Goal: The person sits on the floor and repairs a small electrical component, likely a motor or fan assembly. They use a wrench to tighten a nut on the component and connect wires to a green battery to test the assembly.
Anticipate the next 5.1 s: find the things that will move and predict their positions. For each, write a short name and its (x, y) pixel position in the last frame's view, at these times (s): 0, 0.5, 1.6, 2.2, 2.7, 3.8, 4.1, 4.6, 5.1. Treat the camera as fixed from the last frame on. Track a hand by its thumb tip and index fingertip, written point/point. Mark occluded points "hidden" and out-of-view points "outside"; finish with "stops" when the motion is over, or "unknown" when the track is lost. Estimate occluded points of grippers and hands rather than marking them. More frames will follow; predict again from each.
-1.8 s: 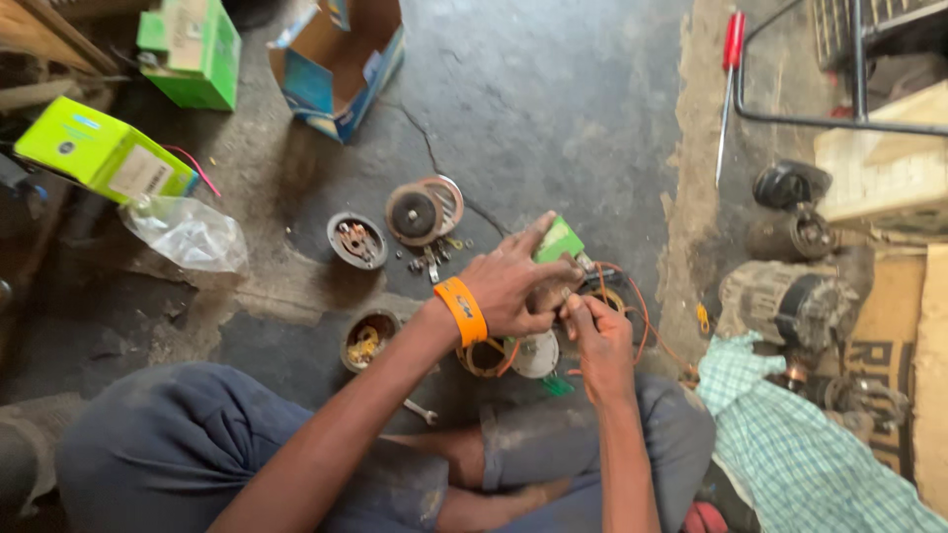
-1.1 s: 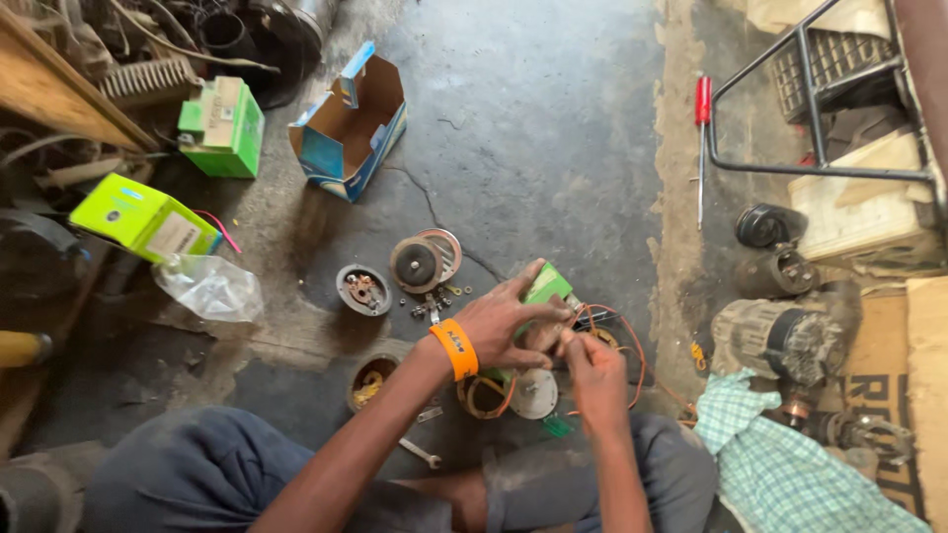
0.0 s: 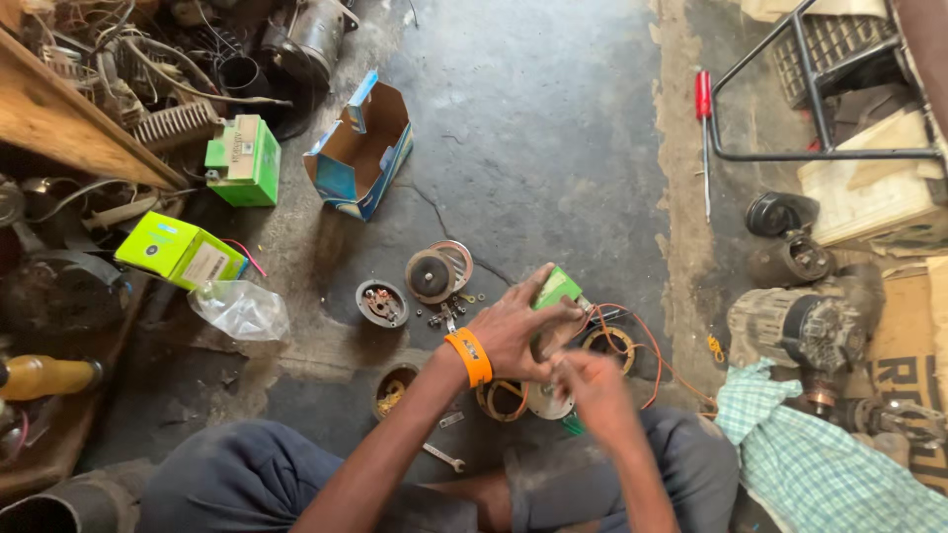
small flat metal contact strip: (554, 366) (564, 358) (563, 356) (573, 343) (569, 348) (566, 350) (581, 336) (553, 360) (568, 343)

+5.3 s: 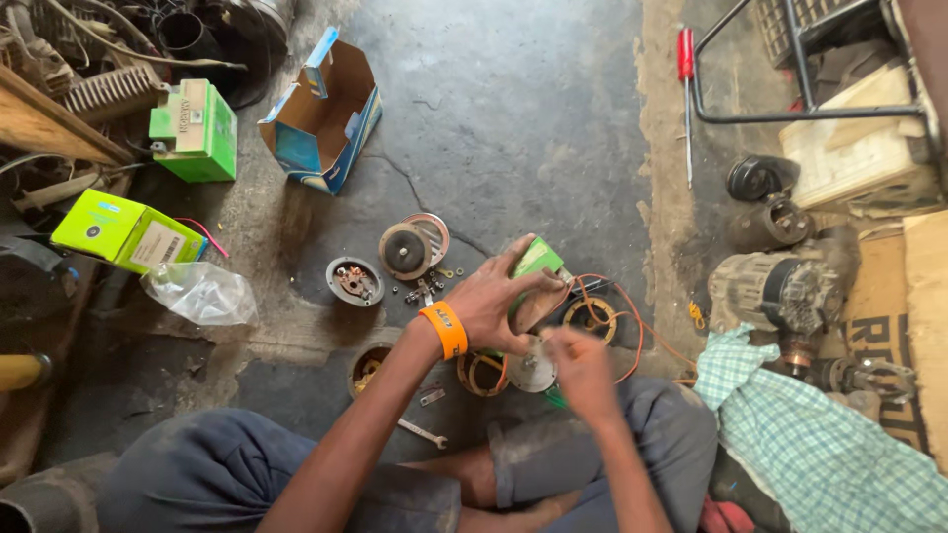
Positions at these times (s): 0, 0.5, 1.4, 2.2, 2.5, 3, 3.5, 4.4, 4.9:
small flat metal contact strip: (544, 336) (545, 325) (558, 315) (564, 310) (624, 326) (631, 323) (552, 319) (562, 306) (565, 301)
right hand: (553, 338)/(549, 352) (548, 328)/(543, 346) (549, 323)/(547, 348) (570, 323)/(563, 338) (621, 327)/(626, 356) (630, 324)/(634, 355) (560, 324)/(561, 351) (555, 318)/(552, 339) (560, 319)/(549, 336)

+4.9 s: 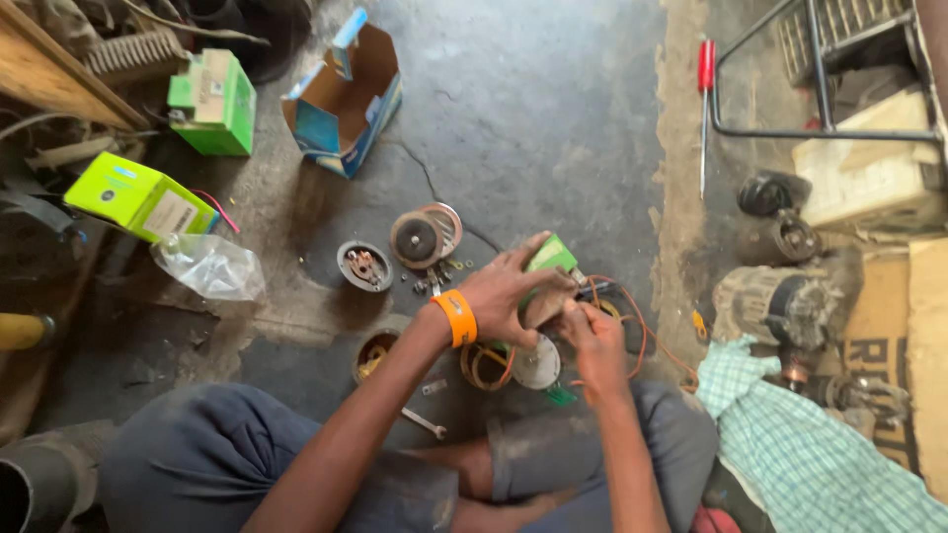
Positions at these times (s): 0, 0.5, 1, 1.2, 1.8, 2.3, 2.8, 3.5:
small flat metal contact strip: (567, 305) (551, 324) (539, 334) (555, 333) (567, 320) (563, 322) (530, 337) (532, 329)

